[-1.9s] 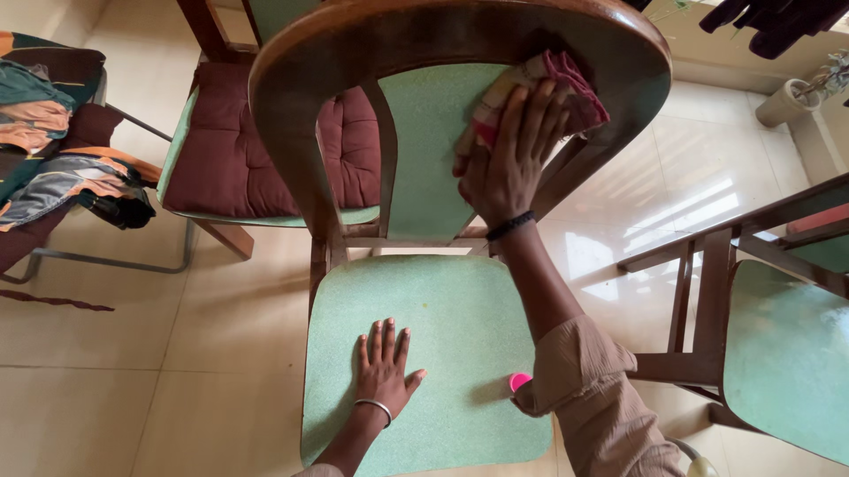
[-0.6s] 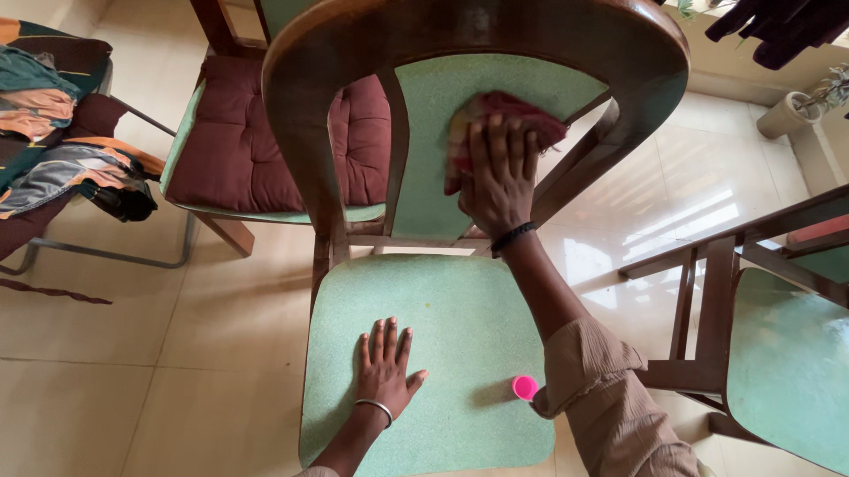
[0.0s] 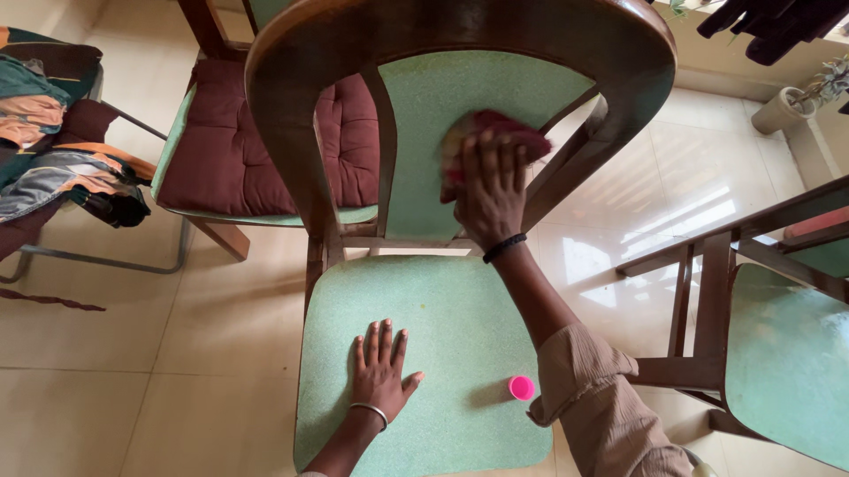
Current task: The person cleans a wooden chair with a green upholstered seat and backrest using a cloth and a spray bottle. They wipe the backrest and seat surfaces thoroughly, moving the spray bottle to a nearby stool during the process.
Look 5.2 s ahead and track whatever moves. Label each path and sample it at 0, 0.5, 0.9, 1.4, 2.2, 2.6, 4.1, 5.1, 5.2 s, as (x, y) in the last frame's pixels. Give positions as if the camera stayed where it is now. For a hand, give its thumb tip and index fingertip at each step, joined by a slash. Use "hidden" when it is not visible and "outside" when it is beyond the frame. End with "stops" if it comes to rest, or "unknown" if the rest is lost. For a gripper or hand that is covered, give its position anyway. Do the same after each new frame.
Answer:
maroon checked cloth: (492, 150) (459, 159) (521, 128) (508, 128) (559, 97) (558, 98) (485, 101) (525, 104) (513, 106)
right hand: (459, 177)/(470, 139) (428, 192)/(425, 159) (486, 159)/(501, 119) (470, 158)/(483, 120) (513, 130)/(541, 90) (516, 134)/(536, 90) (444, 134)/(447, 103) (485, 135)/(497, 106) (472, 143)/(475, 108)

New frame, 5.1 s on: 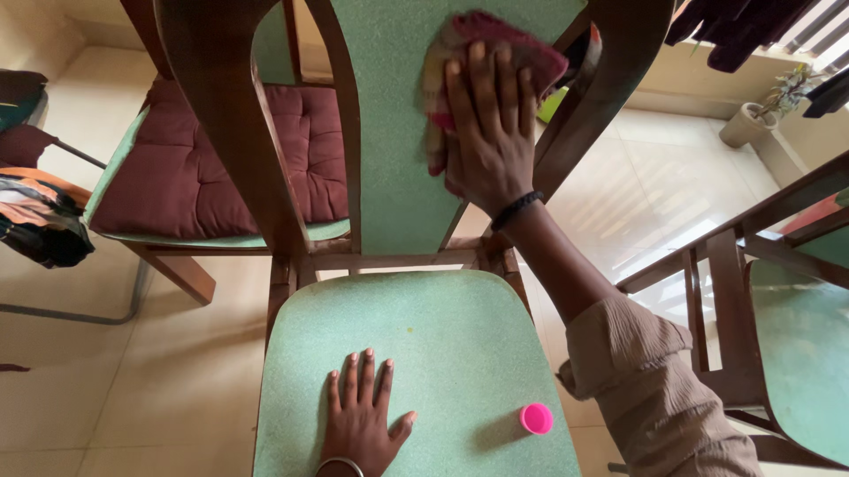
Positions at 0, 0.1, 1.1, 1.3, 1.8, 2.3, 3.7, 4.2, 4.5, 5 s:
maroon checked cloth: (490, 74) (477, 81) (444, 134) (460, 131) (451, 125) (439, 117) (454, 98) (462, 90) (460, 100) (453, 101)
left hand: (410, 411)/(385, 358) (410, 411)/(385, 358) (409, 415)/(382, 363) (409, 418)/(382, 363) (409, 413)/(382, 358) (412, 404)/(385, 349) (419, 403)/(393, 345) (416, 379)/(390, 311) (417, 420)/(388, 348) (416, 412)/(390, 340)
right hand: (451, 120)/(458, 73) (437, 132)/(433, 80) (419, 176)/(403, 132) (431, 185)/(424, 130) (425, 178)/(417, 123) (422, 162)/(398, 116) (442, 150)/(417, 89) (436, 141)/(421, 82) (430, 155)/(418, 92) (426, 159)/(412, 89)

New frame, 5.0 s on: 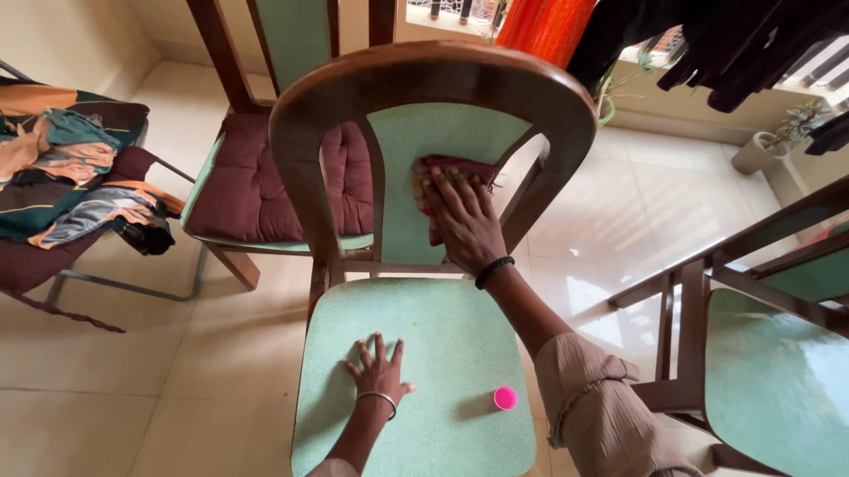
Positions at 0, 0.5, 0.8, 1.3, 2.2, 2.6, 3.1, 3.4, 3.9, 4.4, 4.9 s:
maroon checked cloth: (454, 187) (460, 189) (461, 191) (464, 193) (461, 195) (460, 195) (459, 196) (460, 196) (462, 196) (455, 193) (442, 168)
left hand: (415, 389)/(401, 336) (407, 226)/(427, 185) (388, 188)/(421, 155) (391, 190)/(422, 156) (384, 196)/(421, 158) (386, 198)/(419, 161) (385, 197)/(419, 161) (388, 197)/(417, 159) (382, 234)/(416, 192) (417, 376)/(411, 336) (416, 386)/(409, 345)
right hand: (434, 220)/(427, 181) (436, 221)/(431, 183) (440, 229)/(437, 184) (441, 230)/(436, 186) (440, 225)/(435, 187) (441, 231)/(434, 189) (440, 231)/(433, 189) (442, 229)/(434, 190) (443, 226)/(435, 188) (442, 225)/(433, 186) (421, 207)/(412, 166)

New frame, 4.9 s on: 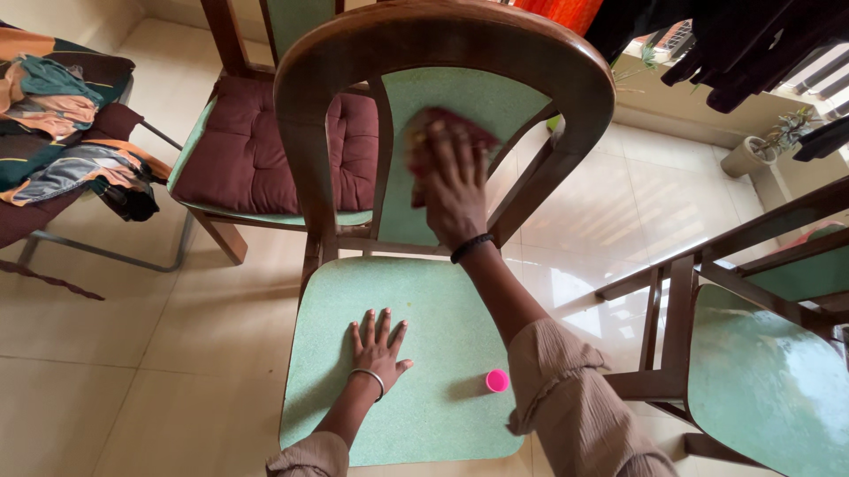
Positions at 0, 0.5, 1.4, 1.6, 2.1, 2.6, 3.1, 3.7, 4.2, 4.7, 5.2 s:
maroon checked cloth: (450, 143) (482, 140) (449, 139) (473, 141) (444, 140) (447, 125) (463, 136) (441, 159) (434, 152) (451, 143) (468, 150)
right hand: (425, 182)/(420, 139) (468, 171)/(458, 131) (425, 181)/(416, 136) (444, 180)/(442, 132) (419, 183)/(405, 137) (417, 169)/(413, 118) (434, 172)/(435, 129) (419, 188)/(407, 153) (412, 185)/(397, 150) (424, 177)/(418, 141) (444, 186)/(439, 147)

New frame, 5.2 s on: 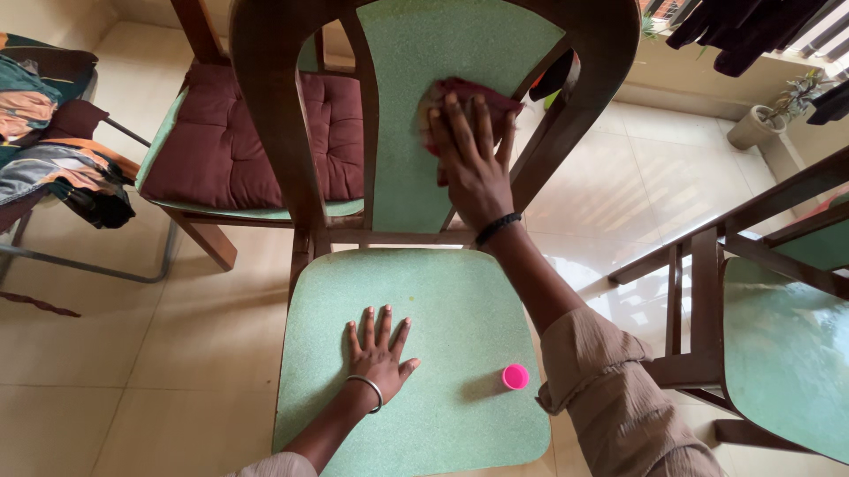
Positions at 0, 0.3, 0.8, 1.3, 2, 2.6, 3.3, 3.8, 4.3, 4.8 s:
maroon checked cloth: (467, 118) (457, 115) (474, 119) (469, 125) (452, 128) (465, 122) (454, 123) (452, 121) (445, 127) (434, 115)
right hand: (442, 164)/(433, 115) (426, 162)/(417, 113) (447, 161)/(441, 113) (443, 164)/(435, 121) (437, 178)/(422, 127) (442, 160)/(432, 118) (435, 168)/(418, 120) (436, 164)/(419, 117) (429, 160)/(405, 127) (415, 155)/(392, 119)

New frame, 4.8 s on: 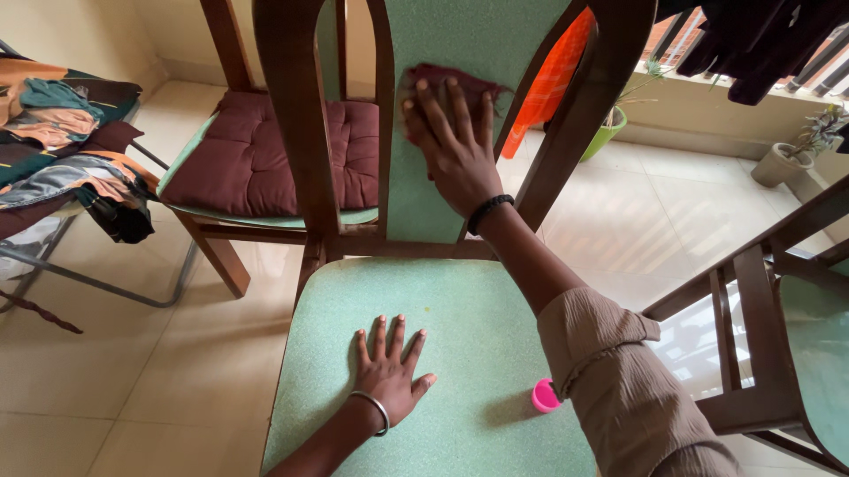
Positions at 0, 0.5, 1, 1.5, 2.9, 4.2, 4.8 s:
maroon checked cloth: (450, 103) (441, 96) (445, 105) (439, 111) (444, 126) (482, 107) (466, 134)
right hand: (430, 150)/(407, 104) (428, 151)/(398, 98) (428, 158)/(405, 107) (423, 159)/(398, 107) (432, 163)/(403, 124) (458, 160)/(441, 103) (451, 179)/(429, 126)

